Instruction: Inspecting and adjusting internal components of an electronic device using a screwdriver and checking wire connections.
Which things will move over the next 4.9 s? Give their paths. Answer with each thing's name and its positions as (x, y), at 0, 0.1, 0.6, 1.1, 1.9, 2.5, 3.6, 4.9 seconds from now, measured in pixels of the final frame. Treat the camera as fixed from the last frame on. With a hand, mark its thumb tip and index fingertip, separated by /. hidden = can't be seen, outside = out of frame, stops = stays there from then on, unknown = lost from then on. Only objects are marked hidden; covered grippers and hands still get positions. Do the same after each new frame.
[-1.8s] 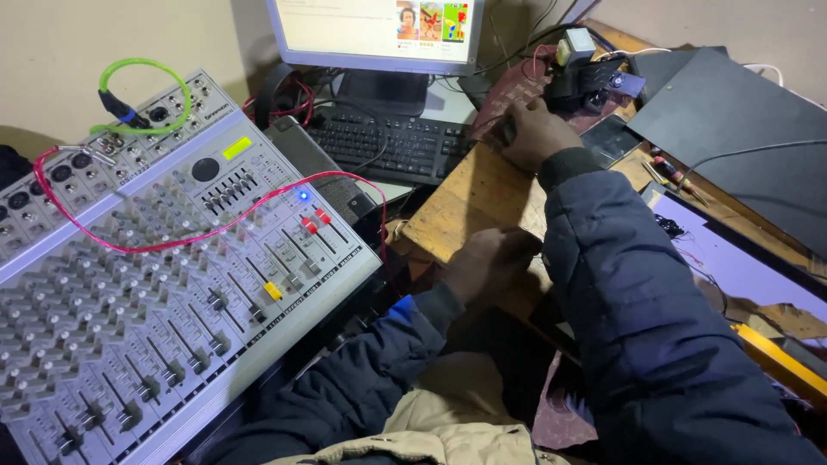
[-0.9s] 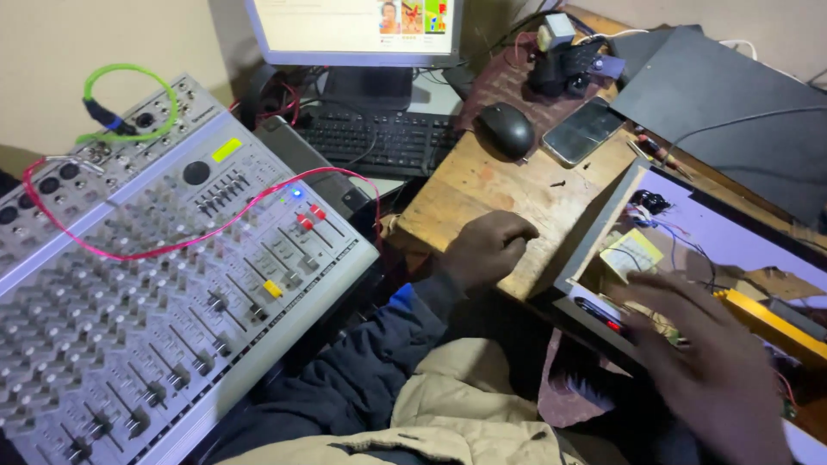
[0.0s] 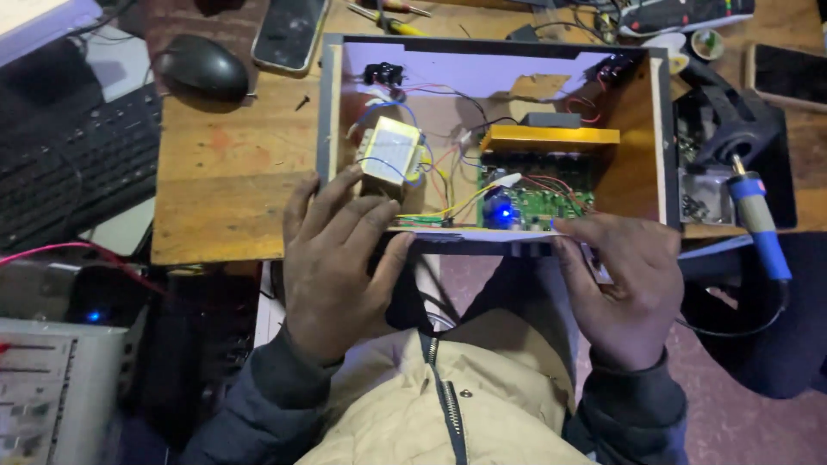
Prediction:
open amplifier case with circuit board: (498, 145) (502, 141) (494, 151) (494, 168) (503, 169) (502, 167) (507, 164) (519, 170)
left hand: (411, 230)/(396, 208) (417, 233)/(396, 211) (405, 236)/(394, 210) (403, 241)/(402, 187) stops
right hand: (561, 232)/(560, 231) (562, 232)/(560, 227) (533, 239)/(542, 222) (578, 295)/(551, 278) (519, 255)/(495, 262) (517, 253)/(503, 256) (518, 254)/(506, 258) (644, 222)/(615, 207)

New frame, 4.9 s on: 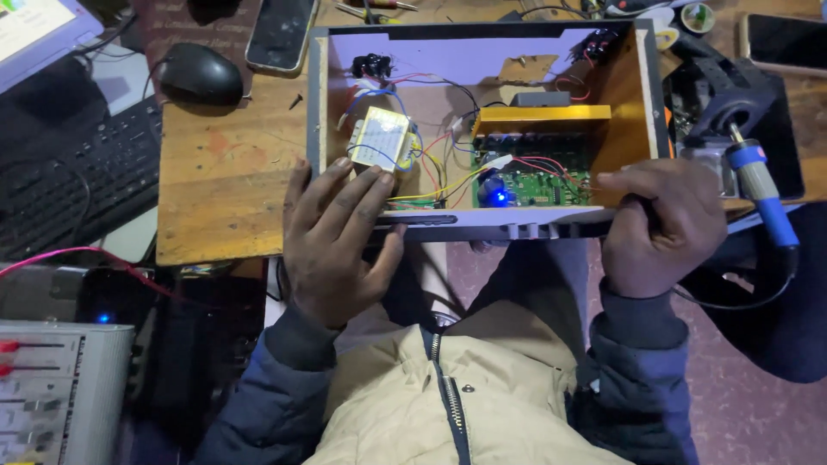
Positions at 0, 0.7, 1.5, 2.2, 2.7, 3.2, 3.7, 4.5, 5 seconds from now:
left hand: (399, 219)/(391, 179) (359, 221)/(384, 186) (357, 227)/(310, 171) (360, 230)/(307, 173) (358, 230)/(309, 174) (358, 230)/(308, 174) (356, 227)/(306, 171) (354, 225)/(306, 173) (361, 228)/(308, 175)

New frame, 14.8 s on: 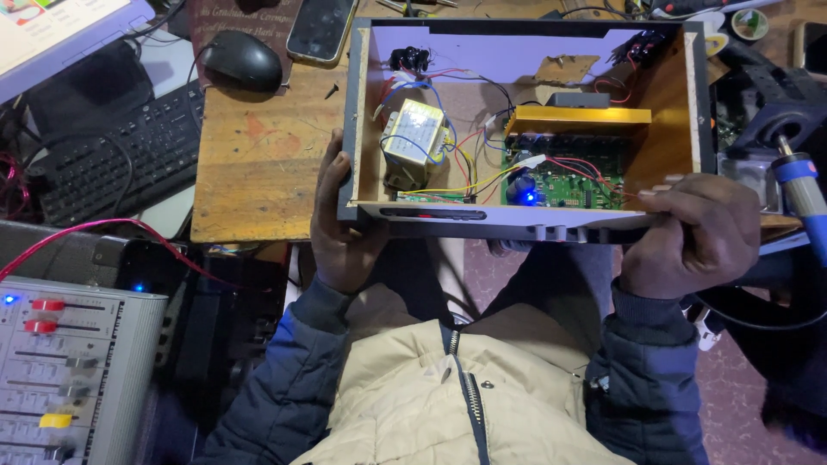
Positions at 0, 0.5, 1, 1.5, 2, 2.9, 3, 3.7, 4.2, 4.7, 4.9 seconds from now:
left hand: (388, 214)/(347, 160) (391, 216)/(346, 161) (389, 217)/(347, 161) (390, 216)/(346, 161) (375, 236)/(345, 153) (386, 202)/(369, 161) (408, 218)/(389, 229) outside (586, 440)/(638, 388) (446, 225)/(430, 154) (445, 216)/(429, 153)
right hand: (667, 203)/(652, 198) (668, 202)/(652, 198) (669, 198)/(651, 198) (666, 202)/(650, 200) (665, 211)/(648, 200) (660, 213)/(646, 198) (664, 211)/(645, 197) (669, 205)/(649, 195) (683, 190)/(647, 200) stops

